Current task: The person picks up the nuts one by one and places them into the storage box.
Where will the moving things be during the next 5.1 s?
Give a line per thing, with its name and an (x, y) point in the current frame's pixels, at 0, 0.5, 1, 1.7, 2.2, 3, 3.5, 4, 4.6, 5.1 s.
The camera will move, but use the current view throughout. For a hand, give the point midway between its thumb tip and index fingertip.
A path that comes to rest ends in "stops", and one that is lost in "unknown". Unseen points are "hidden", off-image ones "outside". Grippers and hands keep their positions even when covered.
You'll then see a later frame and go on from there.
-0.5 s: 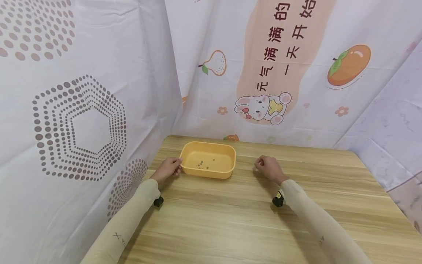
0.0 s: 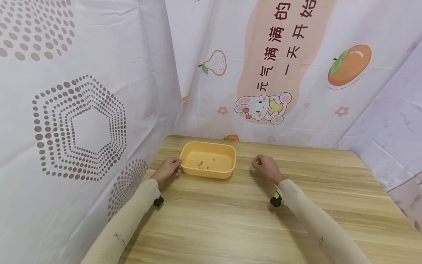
small metal nut: (253, 164) (249, 163) (245, 162) (239, 164) (237, 163) (235, 163) (235, 162) (198, 164) stops
right hand: (253, 165) (249, 164) (244, 164) (238, 165) (236, 165) (234, 164) (234, 164) (244, 166) (255, 168) (257, 169)

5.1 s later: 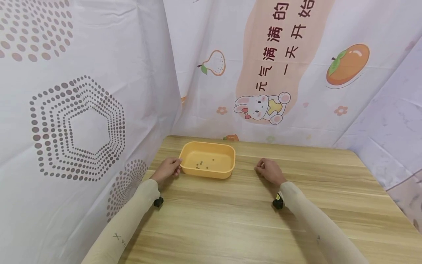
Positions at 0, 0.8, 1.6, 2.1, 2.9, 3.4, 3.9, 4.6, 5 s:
small metal nut: hidden hidden (260, 167) (261, 169) (259, 169) (256, 168) (252, 164) (246, 163) (240, 162)
right hand: (256, 169) (258, 168) (262, 170) (263, 170) (260, 170) (257, 169) (253, 166) (245, 164) (240, 162)

